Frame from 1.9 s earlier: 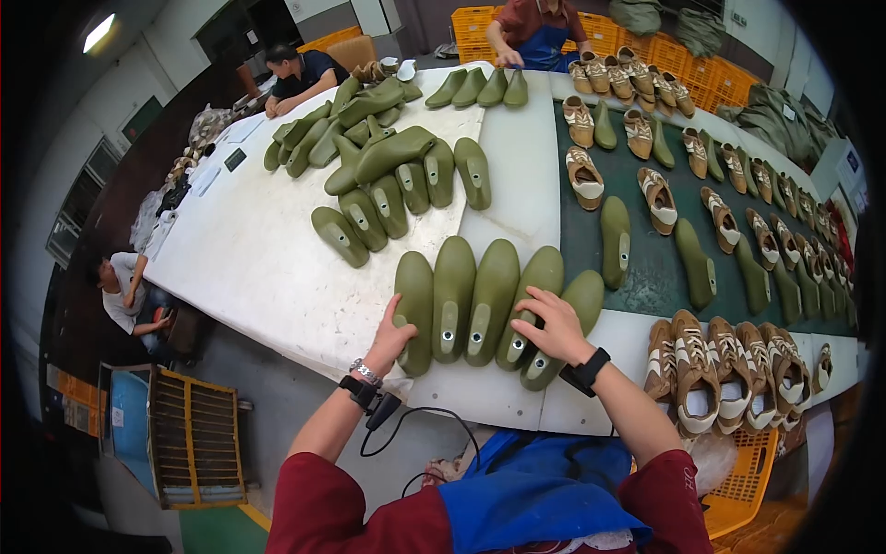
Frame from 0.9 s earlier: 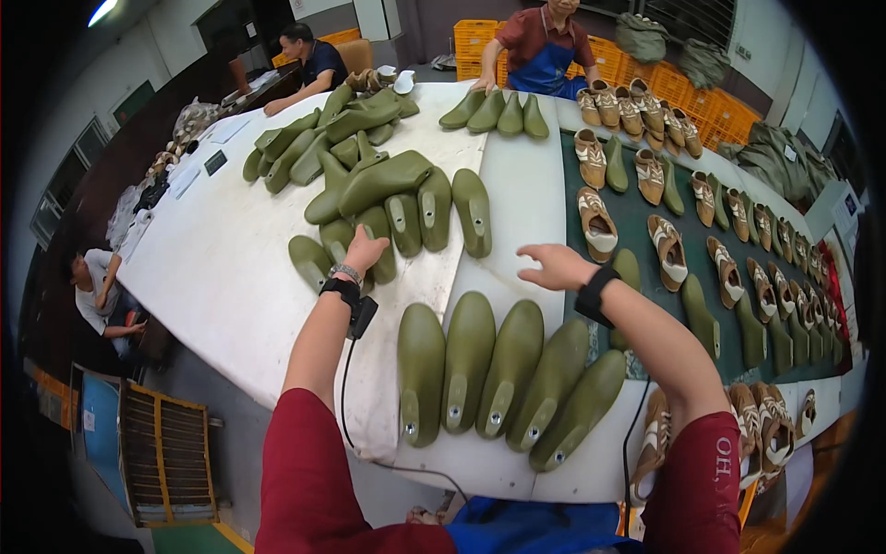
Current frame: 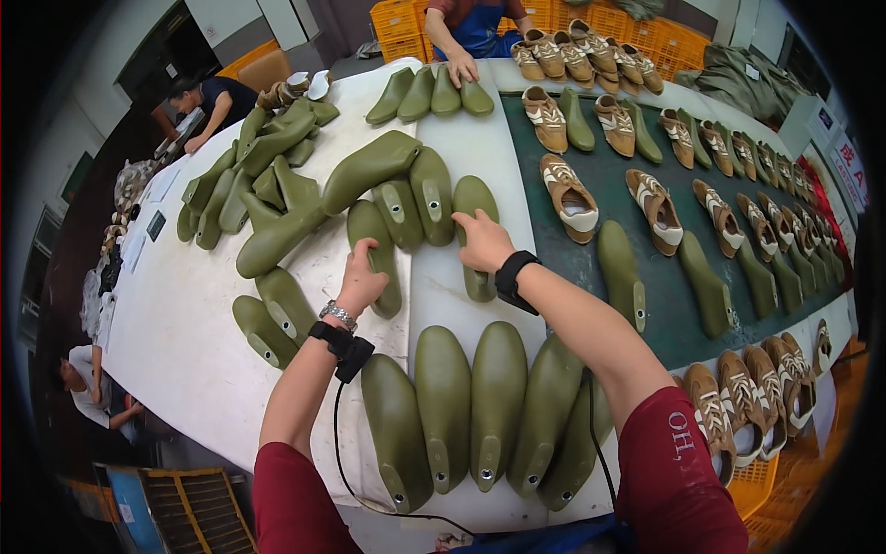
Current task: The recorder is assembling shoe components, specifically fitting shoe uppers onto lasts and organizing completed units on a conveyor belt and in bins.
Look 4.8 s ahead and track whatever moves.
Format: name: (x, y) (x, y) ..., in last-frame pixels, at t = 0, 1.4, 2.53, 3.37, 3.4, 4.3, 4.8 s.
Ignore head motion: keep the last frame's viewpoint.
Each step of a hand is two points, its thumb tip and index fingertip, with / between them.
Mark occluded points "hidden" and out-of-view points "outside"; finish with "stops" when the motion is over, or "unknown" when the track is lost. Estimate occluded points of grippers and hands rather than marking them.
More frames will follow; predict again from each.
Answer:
green shoe last: (370, 169) (370, 169) (471, 263) (651, 324) (650, 314) (549, 258) (545, 257)
green shoe last: (397, 213) (421, 260) stops
green shoe last: (432, 195) (465, 259) (470, 266) stops
green shoe last: (478, 237) (509, 258) stops
left hand: (382, 275)/(373, 245) (465, 272)/(458, 242) (381, 293)/(393, 300) (195, 452)/(202, 448) (188, 456)/(195, 457) unknown
right hand: (471, 249)/(458, 217) (494, 271)/(489, 241) (559, 274)/(572, 212) (691, 361)/(662, 363) (688, 345)/(665, 346) (557, 296)/(567, 276) (637, 374)/(637, 354)

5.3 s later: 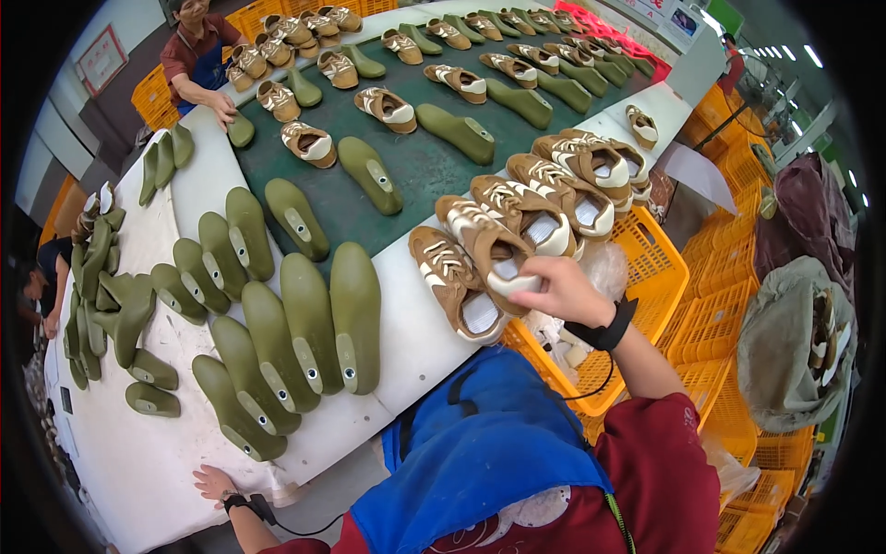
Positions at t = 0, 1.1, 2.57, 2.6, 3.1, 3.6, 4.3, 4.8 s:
brown and white sneaker upper: (491, 252) (448, 255) (466, 258) (467, 257) (481, 251) (470, 259) (374, 181) (282, 184)
left hand: (204, 465)/(195, 472) (213, 402)/(200, 397) (210, 419)/(198, 424) (209, 423)/(198, 428) (223, 456)/(207, 460) (217, 473)/(209, 482) (222, 472)/(212, 480) unknown
right hand: (519, 292)/(527, 281) (472, 333)/(485, 315) (479, 334)/(494, 316) (479, 334)/(494, 316) (501, 328)/(514, 314) (496, 328)/(511, 315) (436, 226)/(445, 210) (304, 191)/(306, 176)

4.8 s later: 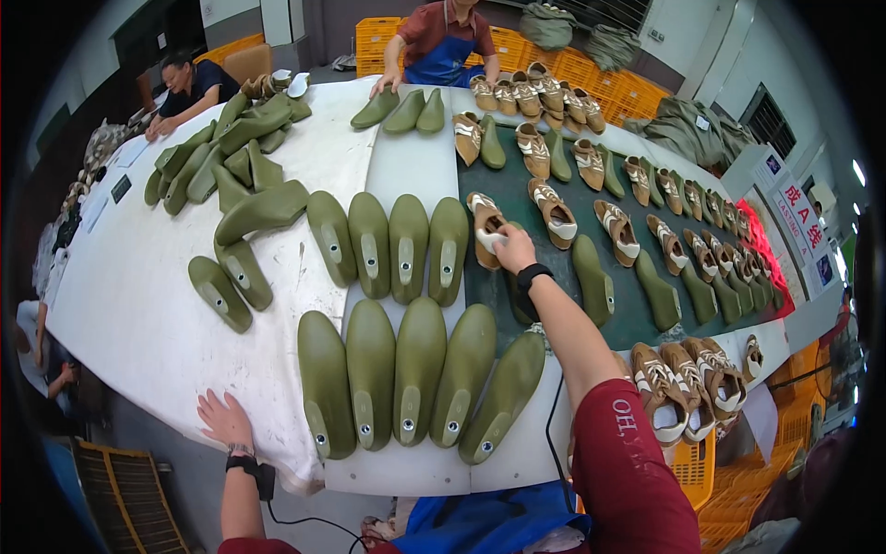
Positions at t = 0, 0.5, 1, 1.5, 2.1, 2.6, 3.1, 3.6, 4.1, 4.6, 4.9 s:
green shoe last: (263, 211) (263, 211) (263, 211) (263, 211) (263, 211) (268, 212) (285, 215) (244, 250) (278, 237) (302, 256) (295, 262)
right hand: (495, 246)/(503, 235) (511, 307)/(504, 299) (500, 438)/(494, 408) (493, 246)/(493, 232) (512, 372)/(503, 352) (526, 438)/(520, 396) (519, 434)/(514, 395) (518, 433)/(512, 399) (529, 429)/(527, 397) (519, 439)/(519, 404) (502, 440)/(505, 403)

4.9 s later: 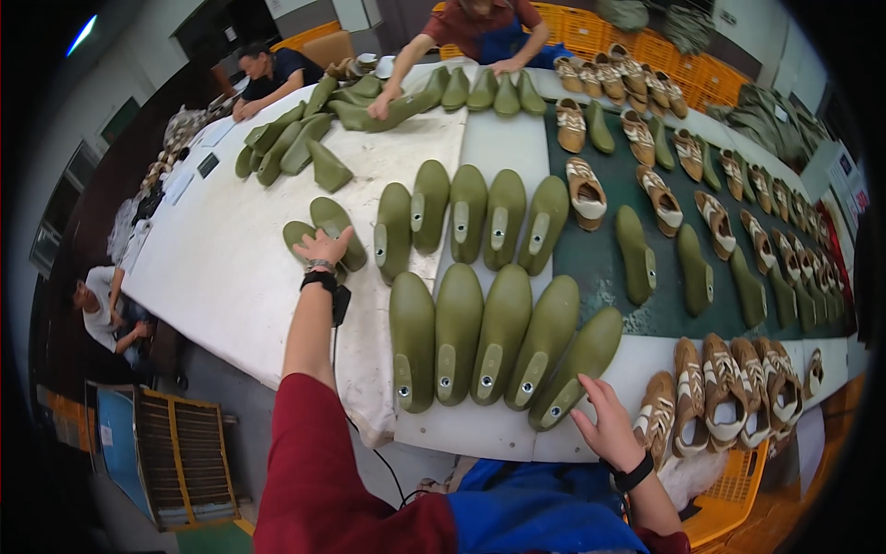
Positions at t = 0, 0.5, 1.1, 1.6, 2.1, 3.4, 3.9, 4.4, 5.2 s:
green shoe last: (339, 231) (361, 234) (359, 247) stops
green shoe last: (307, 248) (325, 241) (328, 249) stops
green shoe last: (577, 368) (577, 368) (577, 368) (578, 367) (574, 375) (584, 386) (601, 370) (584, 368) (593, 381)
left hand: (349, 236)/(320, 230) (354, 245)/(337, 253) (334, 322)/(315, 303) (320, 337)/(302, 328) (312, 345)/(297, 339) (324, 346)/(307, 338) (319, 332)/(303, 328) (304, 339)/(289, 336) (321, 343)/(305, 336)
right hand: (575, 417)/(584, 380) (577, 412)/(585, 374) (579, 406)/(585, 366) (544, 388)/(563, 360) (562, 425)/(566, 397) (576, 431)/(581, 402) (575, 419)/(576, 392) (561, 418)/(558, 395) (578, 429)/(582, 400)

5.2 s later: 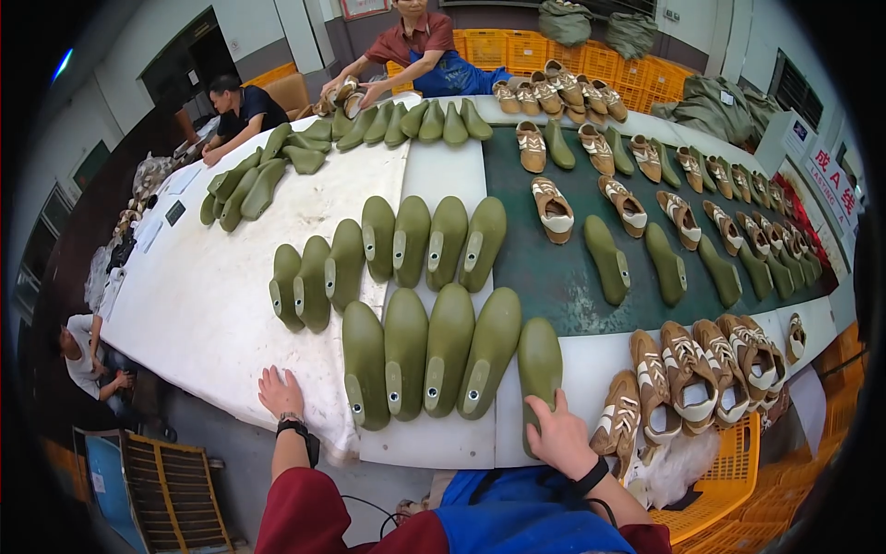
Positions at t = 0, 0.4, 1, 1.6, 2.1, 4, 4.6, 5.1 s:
green shoe last: (540, 381) (543, 377) (542, 376) (545, 372) (547, 377) (544, 273) stops
brown and white sneaker upper: (617, 422) (617, 422) (617, 422) (617, 422) (617, 422) (604, 427) (575, 419) (551, 379)
left hand: (287, 373)/(272, 368) (286, 373)/(271, 368) (283, 371)/(269, 367) (282, 370)/(268, 366) (282, 370)/(269, 365) (332, 337)/(320, 331) (304, 342)/(292, 333) (278, 366)/(268, 357)
right hand: (533, 428)/(531, 400) (533, 427)/(530, 400) (528, 428)/(528, 399) (529, 426)/(527, 397) (537, 435)/(532, 412) (576, 487)/(592, 459) (573, 484)/(584, 473) (561, 445)/(575, 424)

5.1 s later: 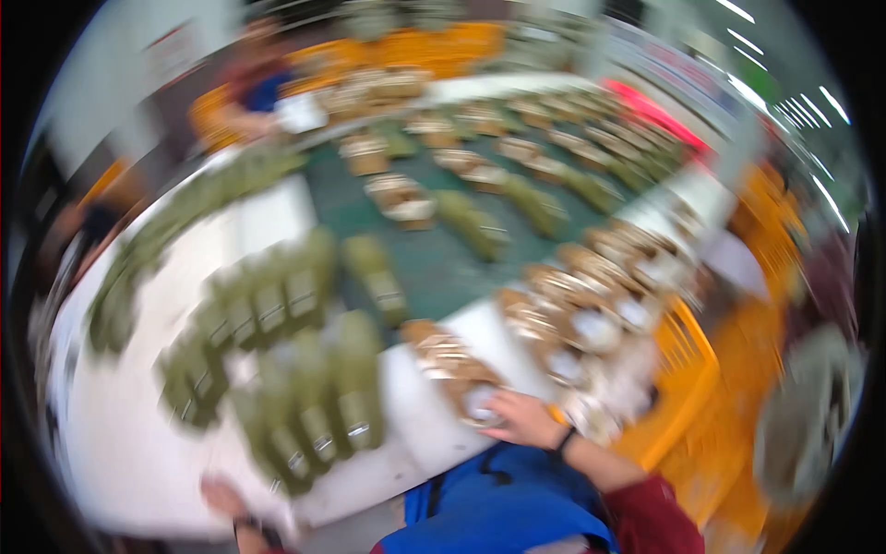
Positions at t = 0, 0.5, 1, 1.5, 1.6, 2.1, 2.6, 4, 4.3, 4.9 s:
brown and white sneaker upper: (455, 371) (485, 359) stops
right hand: (494, 429)/(497, 405) (510, 417)/(515, 391) (502, 414)/(510, 389) stops

